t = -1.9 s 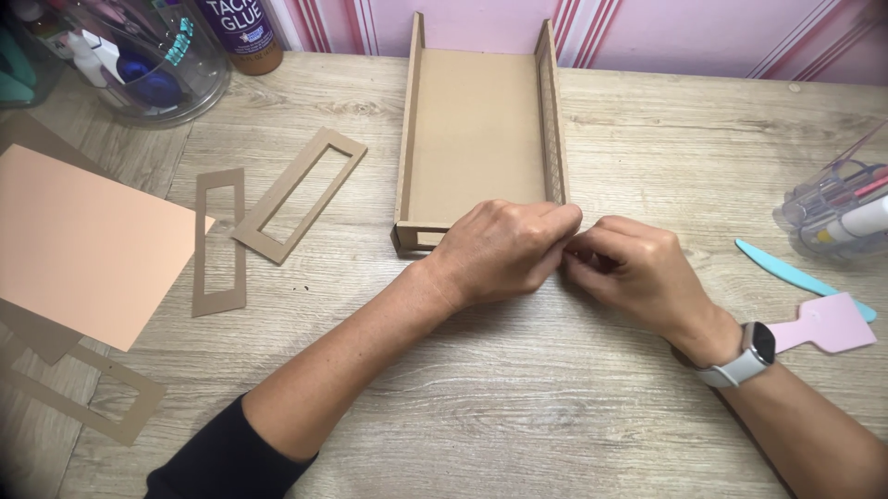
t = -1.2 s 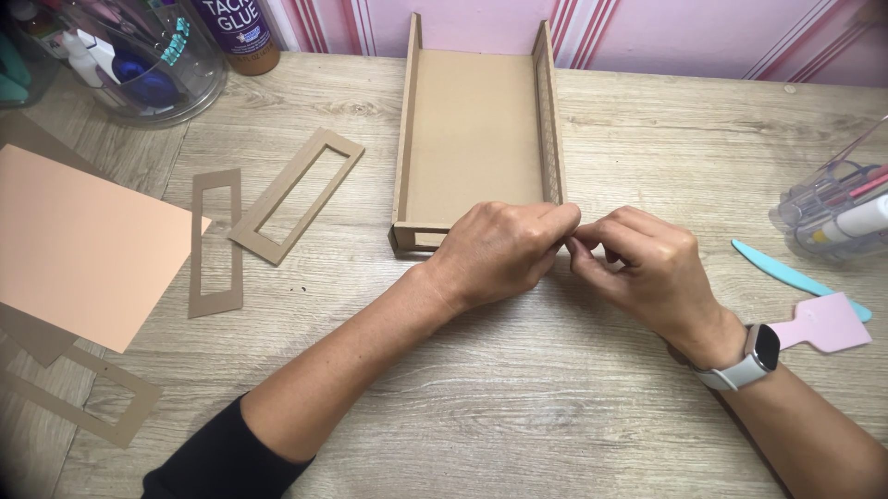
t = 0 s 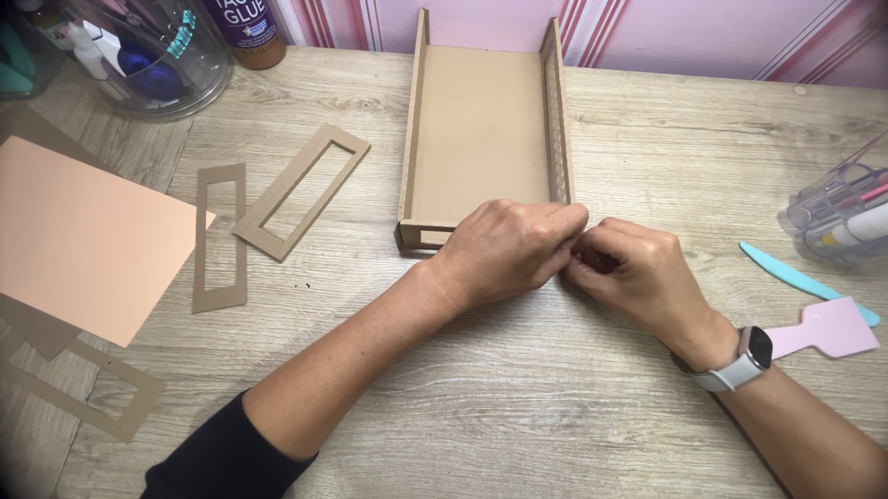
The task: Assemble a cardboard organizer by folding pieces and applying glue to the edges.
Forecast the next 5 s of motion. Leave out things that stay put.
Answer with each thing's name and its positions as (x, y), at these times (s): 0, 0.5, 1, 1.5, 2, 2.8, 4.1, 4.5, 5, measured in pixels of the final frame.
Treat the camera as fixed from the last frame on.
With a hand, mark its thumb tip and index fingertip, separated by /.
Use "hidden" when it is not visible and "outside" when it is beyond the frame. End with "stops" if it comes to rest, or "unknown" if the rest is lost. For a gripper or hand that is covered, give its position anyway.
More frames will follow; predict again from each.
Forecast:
cardboard organizer tray: (486, 143) (485, 141) (484, 145) (480, 151) (489, 159) (493, 151) (476, 161) stops
small white glue bottle with yellow tip: (862, 229) (862, 229) (862, 229) hidden hidden hidden hidden (409, 325) (406, 314)
left hand: (568, 242)/(566, 237) (549, 252)/(581, 164) (492, 242)/(516, 216) (430, 167)/(467, 115) (419, 265)/(439, 228) (440, 275)/(450, 232) (427, 266)/(445, 223) (427, 261)/(447, 223) (427, 251)/(447, 224)
right hand: (568, 260)/(584, 262) (578, 247)/(582, 213) (576, 241)/(567, 231) (569, 264)/(587, 205) (491, 287)/(490, 245) (460, 264)/(467, 253) unknown

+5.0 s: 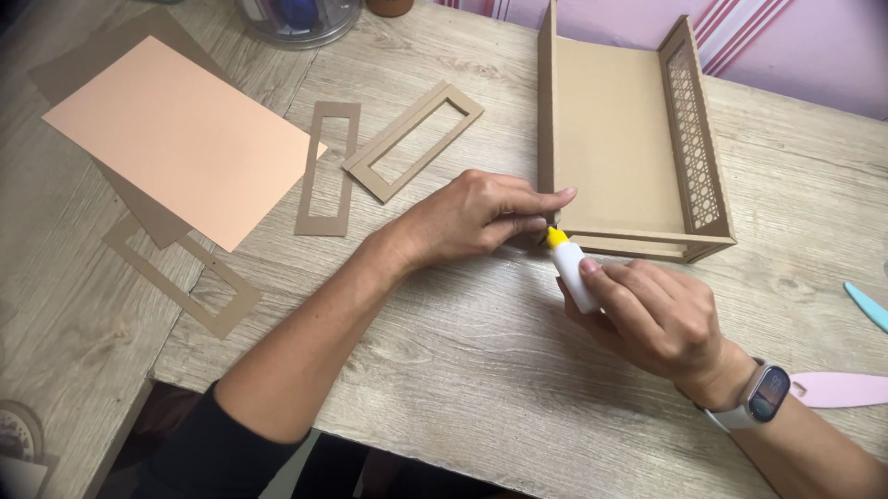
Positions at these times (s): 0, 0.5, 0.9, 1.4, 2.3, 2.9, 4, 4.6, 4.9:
cardboard organizer tray: (622, 139) (623, 139) (624, 139) (624, 140) (621, 141) (618, 141) (616, 140) (626, 142) (642, 144)
small white glue bottle with yellow tip: (573, 269) (569, 269) (565, 273) (567, 272) (554, 277) (553, 279) (555, 277) (578, 296) (780, 287)
right hand: (579, 297)/(586, 273) (575, 301)/(581, 277) (571, 300)/(576, 283) (571, 300)/(576, 284) (568, 288)/(569, 276) (568, 292)/(564, 273) (570, 302)/(569, 271) (588, 321)/(595, 293) unknown

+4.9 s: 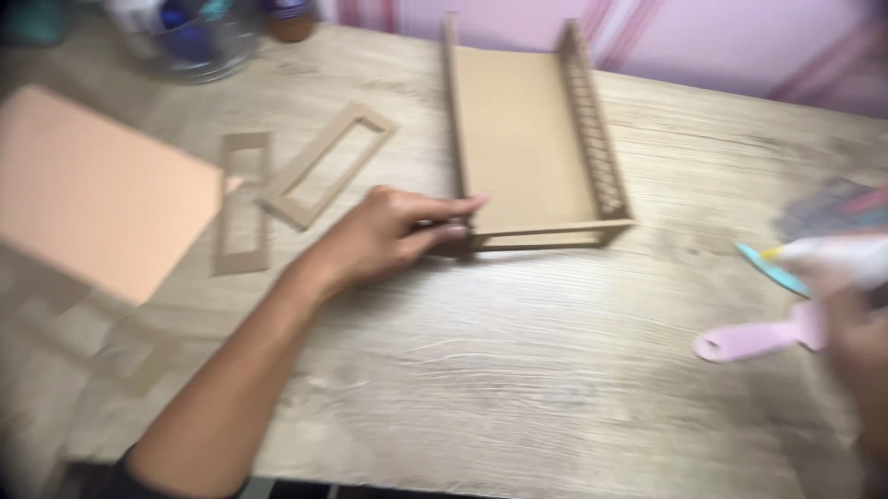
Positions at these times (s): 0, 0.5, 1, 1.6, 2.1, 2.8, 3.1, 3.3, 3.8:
small white glue bottle with yellow tip: (672, 258) (878, 214) hidden hidden hidden hidden hidden hidden hidden
left hand: (459, 235)/(483, 204) (460, 238)/(482, 202) (453, 236)/(480, 202) (465, 239)/(481, 196) (469, 240)/(482, 197) (457, 243)/(477, 203) (455, 235)/(473, 197) (457, 233)/(469, 197) (455, 229)/(466, 198)

